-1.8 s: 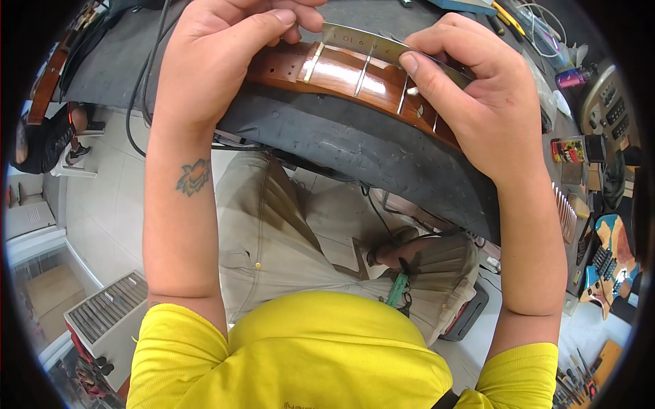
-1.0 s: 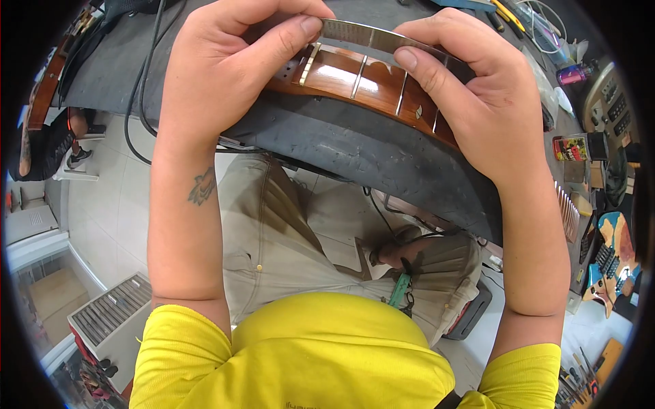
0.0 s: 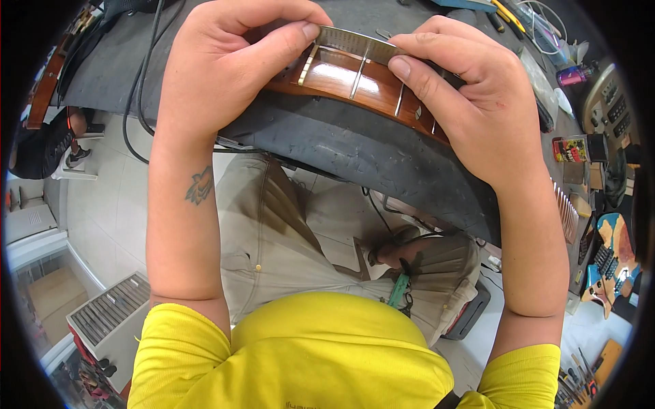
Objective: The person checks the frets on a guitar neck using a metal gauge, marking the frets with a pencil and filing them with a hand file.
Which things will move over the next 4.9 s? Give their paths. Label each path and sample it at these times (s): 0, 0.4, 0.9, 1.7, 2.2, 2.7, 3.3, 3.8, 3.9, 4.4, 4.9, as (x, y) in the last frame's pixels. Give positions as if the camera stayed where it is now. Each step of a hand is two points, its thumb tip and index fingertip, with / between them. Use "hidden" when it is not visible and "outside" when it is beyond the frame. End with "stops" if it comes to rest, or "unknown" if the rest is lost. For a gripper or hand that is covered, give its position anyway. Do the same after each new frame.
steel ruler gauge: (389, 52) (390, 52) (415, 38) stops
red-handled hand file: hidden hidden (476, 89) (458, 77) (465, 75) (401, 82) (386, 83) (403, 90) (381, 80) (382, 81) (389, 87)
left hand: (311, 31)/(321, 31) (309, 34)/(318, 33) (291, 8)/outside (327, 115)/(336, 40) (314, 107)/(304, 28) (308, 108)/(300, 28) (312, 111)/(302, 31) (309, 110)/(303, 27) stops
right hand: (398, 64)/(399, 49) (398, 64)/(398, 47) (499, 16)/outside (505, 97)/(507, 94) (511, 93)/(508, 69) (449, 120)/(381, 37) (461, 107)/(387, 46) (470, 115)/(404, 49) (461, 110)/(395, 43) (460, 111)/(399, 44) (466, 119)/(404, 51)

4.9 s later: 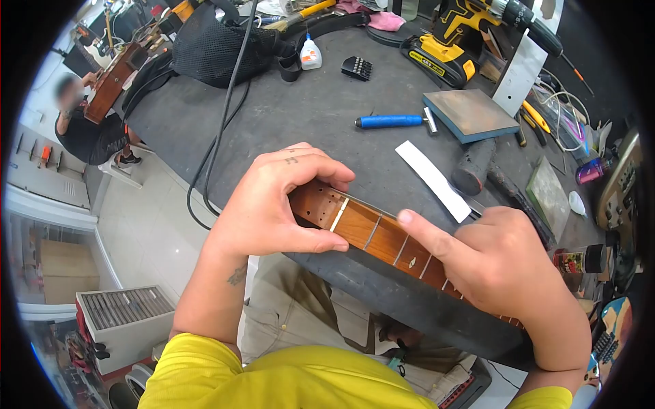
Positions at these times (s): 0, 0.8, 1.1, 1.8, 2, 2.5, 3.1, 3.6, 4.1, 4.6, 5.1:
steel ruler gauge: (434, 180) (434, 180) (434, 180) (434, 180) (434, 180) (434, 180) (434, 180) (409, 173) (397, 131) (377, 200) (374, 198)
red-handled hand file: (405, 223) (408, 224) (399, 219) (405, 225) (412, 228) (414, 228) (433, 202) (452, 216) (472, 232) (492, 249) (492, 249)
left hand: (342, 247)/(347, 177) (341, 246)/(346, 178) (340, 248)/(345, 177) (341, 247)/(343, 180) (340, 247)/(343, 180) (341, 247)/(346, 179) (341, 238)/(346, 179) (339, 233)/(345, 178) (336, 234)/(348, 168) (317, 204)/(350, 172) (316, 204)/(350, 180)
right hand: (454, 262)/(412, 215) (456, 264)/(415, 217) (445, 259)/(405, 213) (452, 256)/(406, 215) (451, 258)/(410, 215) (467, 250)/(422, 209) (447, 190)/(461, 184) (413, 168)/(430, 157) (386, 149)/(386, 129) (380, 209)/(368, 185) (387, 209)/(372, 185)

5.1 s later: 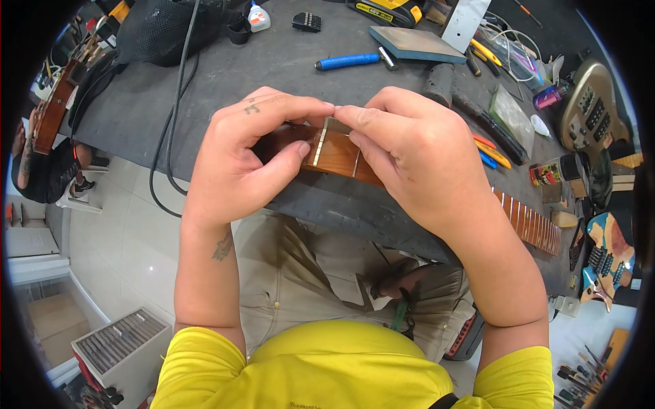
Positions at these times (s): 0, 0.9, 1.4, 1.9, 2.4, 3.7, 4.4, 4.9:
steel ruler gauge: (348, 129) (372, 133) (373, 131) (389, 114) stops
red-handled hand file: (481, 140) (481, 140) (481, 140) (481, 140) (481, 140) (495, 128) (377, 135) (380, 135)
left hand: (291, 144)/(323, 110) (294, 148)/(329, 117) (296, 149)/(333, 113) (319, 161)/(328, 103) (323, 173)/(327, 117) (324, 174)/(326, 84) (324, 177)/(320, 60) (329, 183)/(324, 67)
right hand: (366, 133)/(346, 111) (391, 136)/(345, 106) (396, 127)/(352, 96) (504, 98)/(500, 90) (494, 136)/(485, 117) (500, 145)/(510, 139) (425, 176)/(364, 119) (431, 178)/(374, 123)

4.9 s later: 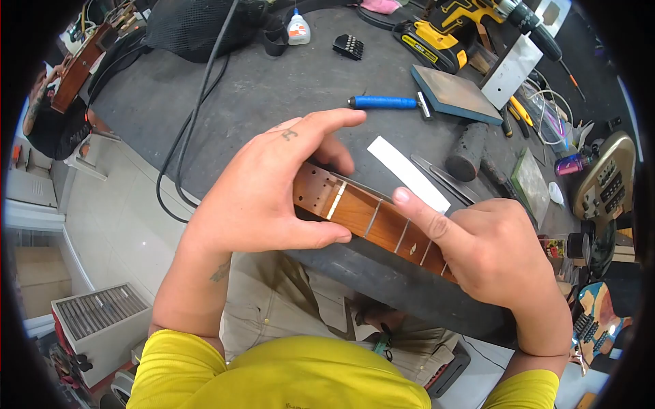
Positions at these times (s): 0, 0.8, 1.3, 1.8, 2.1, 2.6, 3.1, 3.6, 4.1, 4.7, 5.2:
red-handled hand file: (403, 204) (405, 207) (403, 204) (411, 208) (398, 201) (398, 204) (394, 202) (390, 200) (399, 204) stops
left hand: (341, 236)/(361, 113) (347, 241)/(348, 114) stops
right hand: (441, 247)/(400, 188) (446, 248)/(406, 194) (450, 245)/(412, 195) (449, 247)/(413, 193) (443, 239)/(404, 187) (440, 243)/(400, 191) unknown

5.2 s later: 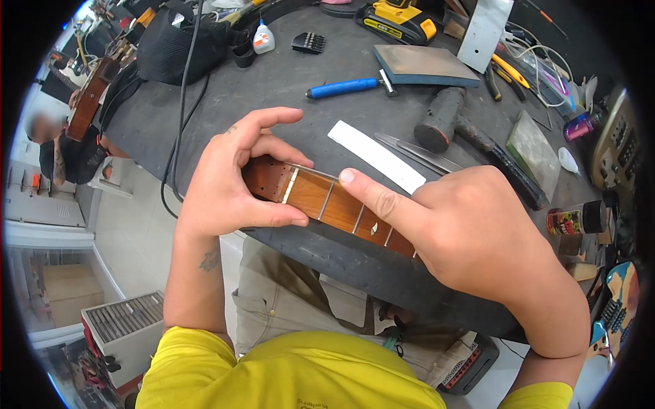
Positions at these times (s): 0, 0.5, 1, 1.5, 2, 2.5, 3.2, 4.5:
red-handled hand file: (349, 184) (366, 177) (361, 185) (363, 186) (374, 190) (351, 182) (369, 188) (432, 101)
left hand: (305, 228)/(296, 110) (304, 226)/(295, 111) (305, 223)/(294, 112) (305, 226)/(297, 114) (304, 224)/(294, 114) (306, 223)/(296, 112) (304, 226)/(295, 113) (302, 226)/(299, 153)
right hand: (421, 223)/(362, 175) (424, 217)/(358, 169) (416, 206)/(358, 170) (413, 210)/(353, 173) (417, 211)/(357, 174) (404, 213)/(350, 173) (408, 217)/(356, 175) (428, 161)/(433, 156)

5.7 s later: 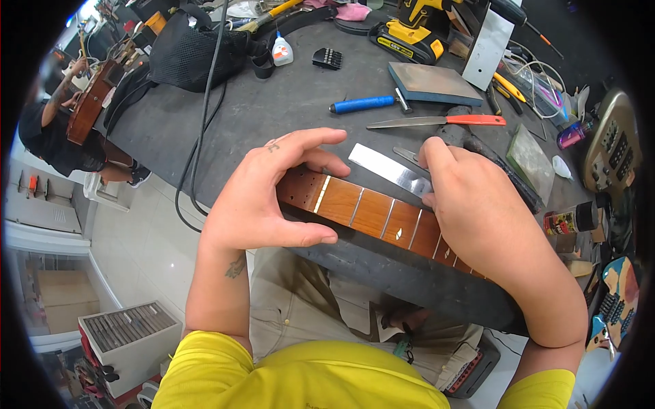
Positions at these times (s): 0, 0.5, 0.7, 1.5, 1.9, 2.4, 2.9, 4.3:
steel ruler gauge: (393, 171) (409, 172) (378, 188) (380, 193) stops
left hand: (329, 240)/(340, 131) (309, 184)/(323, 140) (301, 171)/(316, 154) (314, 171)/(321, 162) (314, 172)/(320, 164) (314, 173)/(320, 165) stops
right hand: (440, 192)/(438, 165) (449, 195)/(457, 183) (418, 205)/(423, 195) (420, 209)/(424, 201) unknown

